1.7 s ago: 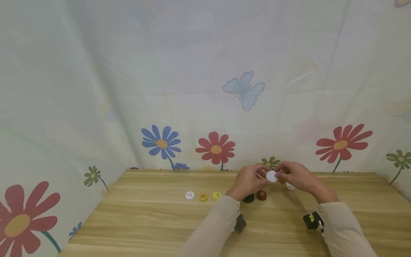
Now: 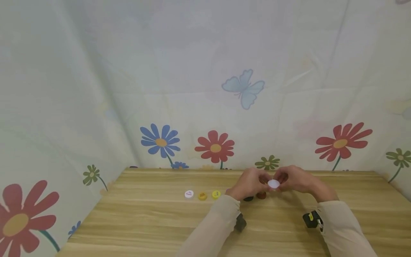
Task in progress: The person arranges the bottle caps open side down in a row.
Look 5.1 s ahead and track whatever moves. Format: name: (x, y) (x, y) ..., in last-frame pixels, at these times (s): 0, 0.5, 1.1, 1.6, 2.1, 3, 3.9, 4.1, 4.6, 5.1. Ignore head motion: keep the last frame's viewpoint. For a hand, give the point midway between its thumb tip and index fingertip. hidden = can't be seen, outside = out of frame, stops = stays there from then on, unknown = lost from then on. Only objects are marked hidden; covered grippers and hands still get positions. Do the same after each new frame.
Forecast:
plain white bottle cap: (274, 183) (274, 187) (275, 191) (276, 192) stops
left hand: (267, 184) (266, 188) (267, 192) (268, 191) (268, 191) (269, 190) (278, 179) stops
right hand: (270, 185) (270, 189) (272, 191) (273, 192) (273, 192) (274, 189) (285, 177) (285, 179) (285, 181) (283, 178)

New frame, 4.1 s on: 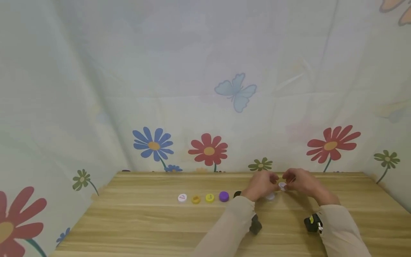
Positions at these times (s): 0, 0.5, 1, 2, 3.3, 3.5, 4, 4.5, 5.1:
small white bottle cap with printed mark: (283, 186) (283, 186) (280, 183) (279, 178) (279, 180) (280, 182) (282, 188) (282, 191) (283, 192)
left hand: (273, 182) (274, 184) (271, 183) (270, 177) (272, 179) (273, 181) (275, 186) (275, 190) (276, 192)
right hand: (278, 181) (278, 183) (276, 180) (275, 178) (274, 181) (275, 182) (277, 187) (278, 189) (279, 192)

